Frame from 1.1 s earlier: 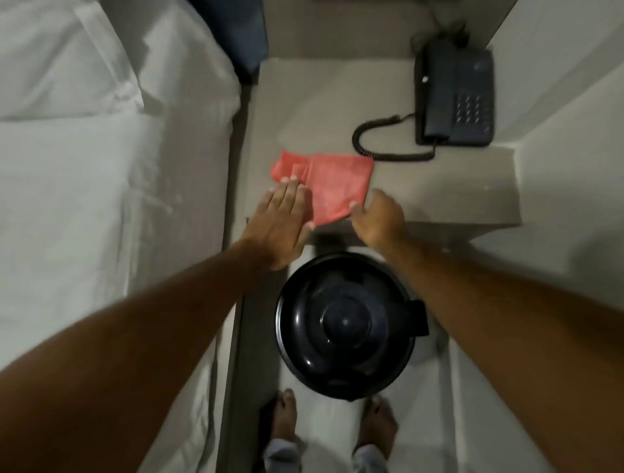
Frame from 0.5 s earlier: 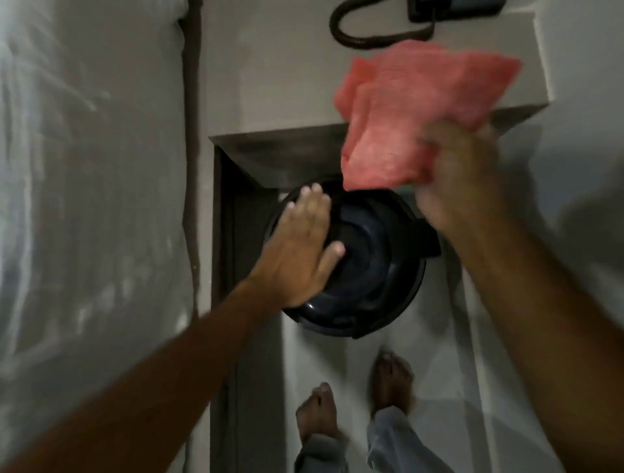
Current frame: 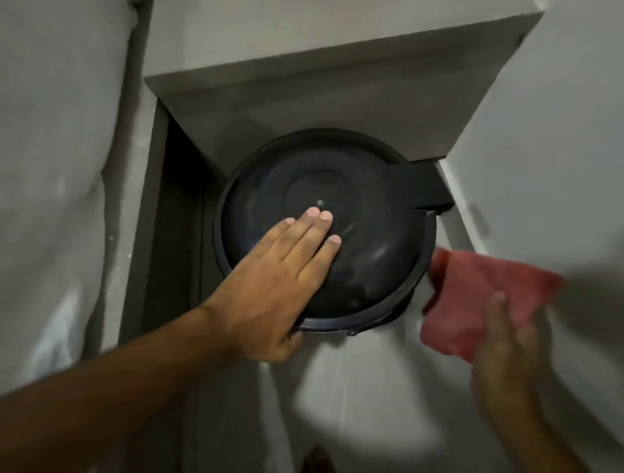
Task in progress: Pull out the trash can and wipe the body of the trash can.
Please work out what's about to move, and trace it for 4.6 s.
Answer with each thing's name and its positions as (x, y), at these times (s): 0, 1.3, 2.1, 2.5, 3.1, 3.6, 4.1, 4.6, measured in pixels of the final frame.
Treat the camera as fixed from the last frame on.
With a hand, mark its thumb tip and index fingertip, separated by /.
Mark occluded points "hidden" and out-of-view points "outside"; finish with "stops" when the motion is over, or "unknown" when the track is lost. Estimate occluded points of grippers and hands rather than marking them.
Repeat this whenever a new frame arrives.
red rag: (480, 300) (370, 230) (386, 287) (406, 264) (424, 278) (450, 324) (409, 298) (408, 328)
black pedal trash can: (327, 232) (334, 272) (327, 276) (334, 285) (332, 279) (353, 289) (344, 244) (347, 239)
left hand: (298, 327)/(326, 235) (380, 173)/(340, 148) (353, 211)/(320, 147) (355, 227)/(328, 156) (373, 209)/(331, 147) (420, 228)/(372, 207) (456, 283)/(405, 213) (303, 305)/(305, 219)
right hand: (465, 280)/(464, 275) (299, 263)/(301, 215) (330, 311)/(350, 262) (382, 217)/(373, 207) (404, 235)/(392, 211) (430, 308)/(429, 279) (397, 304)/(387, 290) (448, 302)/(432, 287)

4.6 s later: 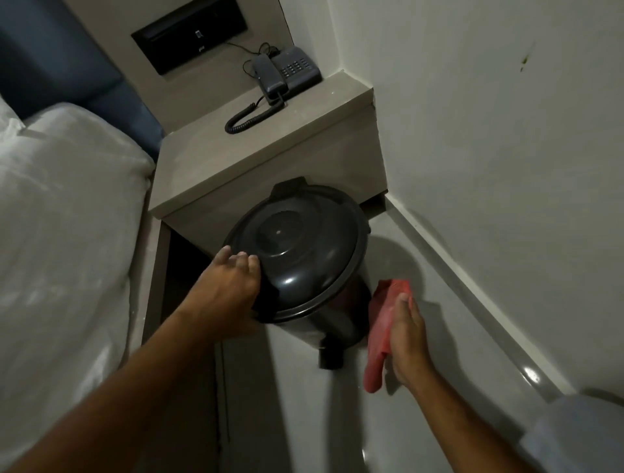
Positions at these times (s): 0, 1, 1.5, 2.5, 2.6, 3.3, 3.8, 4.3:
red rag: (384, 330) (357, 243) (317, 289) (371, 296) (366, 287) (359, 325) (339, 246) (371, 349)
black pedal trash can: (302, 268) (304, 291) (300, 270) (292, 281) (297, 280) (300, 271) (296, 275) (303, 278)
left hand: (269, 323)/(256, 259) (286, 270)/(274, 219) (269, 261)/(261, 220) (247, 281)/(247, 229) (252, 275)/(247, 223) (259, 282)/(257, 223) (269, 278)/(265, 219) (278, 295)/(281, 226)
right hand: (401, 293)/(396, 289) (349, 225)/(347, 214) (272, 318)/(279, 281) (371, 271)/(370, 270) (364, 257)/(359, 261) (318, 357)/(335, 317) (310, 259)/(338, 218) (365, 328)/(379, 307)

